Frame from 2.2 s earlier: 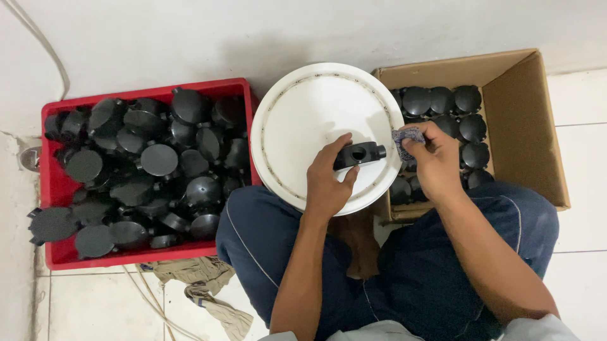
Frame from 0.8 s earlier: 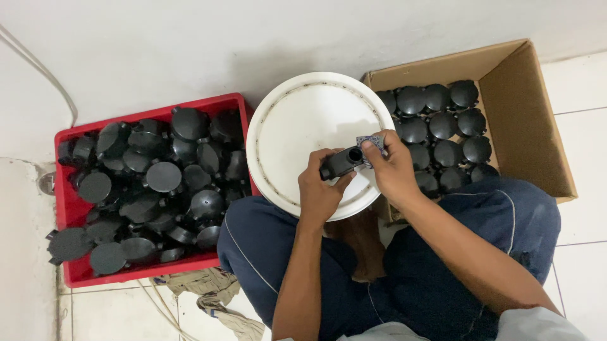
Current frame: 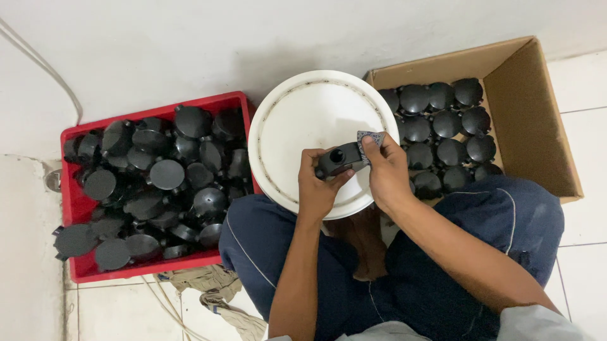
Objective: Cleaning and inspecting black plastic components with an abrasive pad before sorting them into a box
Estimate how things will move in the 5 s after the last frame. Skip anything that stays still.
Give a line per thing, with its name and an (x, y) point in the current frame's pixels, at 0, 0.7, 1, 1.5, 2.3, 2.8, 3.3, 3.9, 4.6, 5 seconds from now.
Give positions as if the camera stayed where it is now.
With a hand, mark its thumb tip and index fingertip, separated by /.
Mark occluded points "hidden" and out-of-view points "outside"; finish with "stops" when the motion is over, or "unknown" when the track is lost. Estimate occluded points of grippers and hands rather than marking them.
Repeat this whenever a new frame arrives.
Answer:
small gray-purple abrasive pad: (369, 143) (367, 147) (389, 138) (361, 163) (378, 159) (386, 160) (374, 162) (356, 180) (367, 178) (373, 173)
left hand: (355, 171)/(327, 155) (349, 167)/(324, 154) (346, 162)/(330, 141) (344, 167)/(335, 146) (334, 166)/(344, 150) (339, 165)/(333, 147) (339, 165)/(336, 144) (338, 169)/(342, 151) (335, 174)/(345, 150) (336, 166)/(330, 145)
right hand: (367, 135)/(362, 145) (365, 146)/(359, 149) (384, 140)/(386, 137) (372, 166)/(362, 157) (379, 152)/(376, 159) (375, 157)/(375, 154) (371, 164)/(364, 154) (365, 180)/(353, 174) (367, 171)/(360, 168) (372, 176)/(364, 171)

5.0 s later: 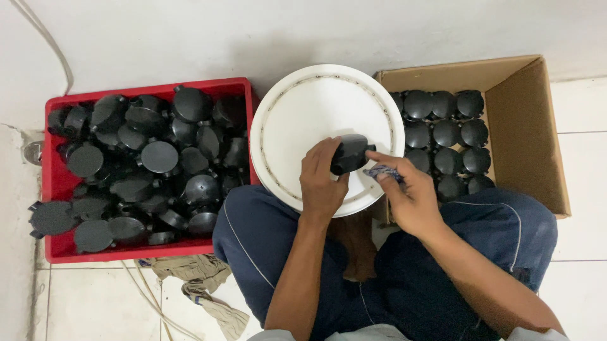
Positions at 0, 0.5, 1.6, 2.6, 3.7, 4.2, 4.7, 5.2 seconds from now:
small gray-purple abrasive pad: (383, 172) (363, 176) (401, 153) (367, 154) (359, 157) (350, 162) (345, 152) (343, 147)
left hand: (343, 162)/(340, 139) (349, 165)/(354, 147) (357, 155)/(327, 129) (361, 178)/(321, 125) (357, 177)/(314, 123) (355, 173)/(314, 125) stops
right hand: (381, 175)/(374, 169) (369, 179)/(358, 172) (391, 153)/(392, 148) (374, 172)/(361, 159) (371, 175)/(353, 167) (361, 178)/(345, 173) (340, 182)/(338, 163) (337, 170)/(335, 155)

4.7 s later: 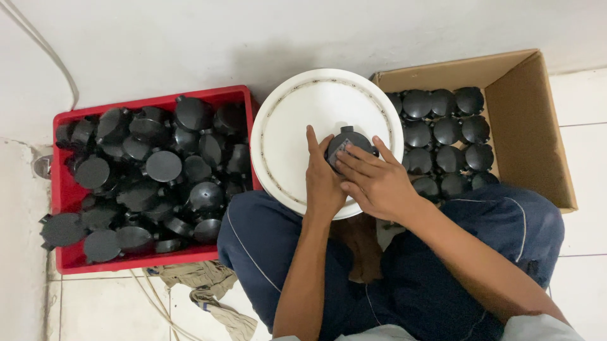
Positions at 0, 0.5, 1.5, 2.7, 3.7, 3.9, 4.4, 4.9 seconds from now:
small gray-purple abrasive pad: (342, 153) (340, 149) (352, 142) (344, 136) (352, 136) (343, 158) (340, 152) (362, 163)
left hand: (355, 171)/(306, 129) (354, 172)/(308, 129) (356, 169)/(311, 127) (355, 167)/(310, 129) (356, 169)/(312, 129) (353, 169)/(308, 131) (356, 171)/(309, 130) (352, 176)/(337, 135)
right hand: (339, 183)/(336, 165) (335, 172)/(333, 157) (348, 161)/(346, 147) (338, 161)/(336, 150) (345, 156)/(345, 146) (340, 180)/(337, 171) (338, 172)/(336, 162) (365, 174)/(360, 172)

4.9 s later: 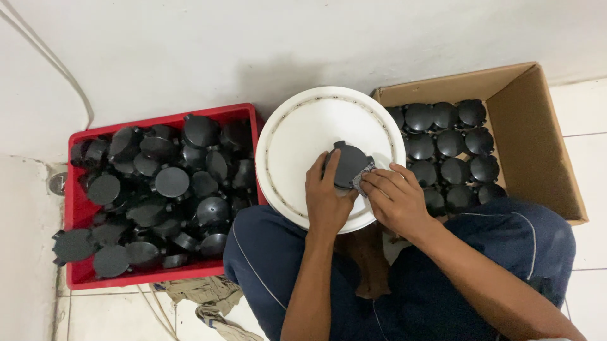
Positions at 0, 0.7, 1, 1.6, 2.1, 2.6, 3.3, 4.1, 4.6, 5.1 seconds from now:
round black plastic component: (347, 166) (325, 163) (334, 163) (354, 171) (367, 171) (461, 156) (441, 152) (428, 142) (427, 141) (423, 143)
left hand: (355, 190)/(339, 151) (346, 176)/(319, 151) (345, 178)/(320, 159) (340, 186)/(327, 163) (356, 190)/(333, 162) (444, 171)/(424, 136) (438, 162)/(422, 155) (433, 151)/(423, 151) (430, 160)/(431, 160) (428, 149)/(416, 147)
right hand: (367, 188)/(362, 186) (368, 189)/(361, 187) (370, 190)/(370, 167) (360, 195)/(365, 159) (371, 197)/(380, 158) (472, 182)/(479, 138) (443, 165)/(447, 142) (430, 156)/(435, 135) (432, 153)/(440, 130) (447, 147)/(462, 118)

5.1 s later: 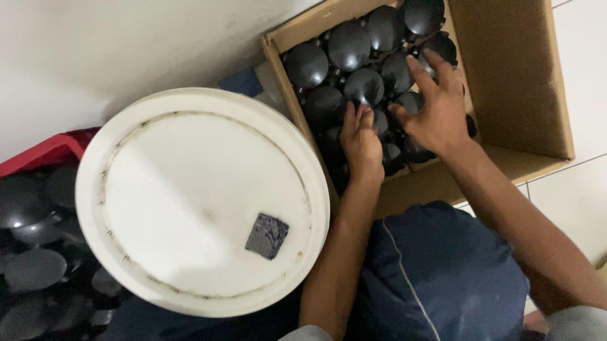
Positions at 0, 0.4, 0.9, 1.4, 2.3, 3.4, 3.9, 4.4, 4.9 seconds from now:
small gray-purple abrasive pad: (267, 236) (267, 236) (267, 236) hidden hidden hidden (261, 234) (259, 205) (225, 215)
round black plastic component: (74, 236) (74, 236) (74, 236) (74, 236) (56, 239) (181, 244) (185, 247) (186, 251) (201, 230)
left hand: (367, 113)/(353, 102) (387, 134)/(355, 99) (83, 336)/(7, 286) (24, 319)/outside (84, 253)/(30, 262) (196, 289)/(116, 258) (203, 287)/(126, 251) (202, 295)/(133, 255) (227, 271)/(137, 221)
right hand: (392, 109)/(408, 59) (447, 133)/(487, 45) outside (54, 309)/outside (77, 241)/(25, 237) (222, 269)/(189, 241) (280, 263)/(255, 251) (261, 232)/(246, 225) (236, 247)/(212, 250)

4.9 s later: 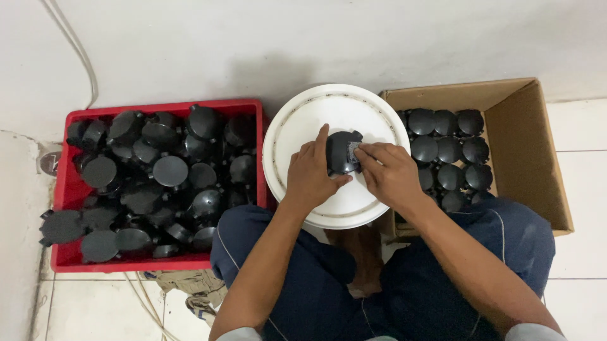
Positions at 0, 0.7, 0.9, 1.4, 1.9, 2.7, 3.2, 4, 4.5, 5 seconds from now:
small gray-purple abrasive pad: (355, 152) (348, 154) (352, 175) (353, 172) (353, 171) (346, 167) (352, 174) (351, 155) (335, 175) (334, 170)
round black plastic component: (343, 152) (338, 165) stops
left hand: (348, 179)/(325, 127) (343, 192)/(315, 136) (342, 190)/(315, 136) (344, 190)/(315, 135) (343, 191)/(316, 136) (340, 192)/(318, 139) (337, 189)/(316, 137) stops
right hand: (364, 162)/(356, 155) (354, 162)/(342, 157) (360, 188)/(349, 181) (363, 182)/(351, 175) (363, 180)/(351, 173) (355, 175)/(343, 168) (362, 188)/(349, 178) (363, 165)/(351, 153) (341, 187)/(333, 183) (340, 180)/(333, 175)

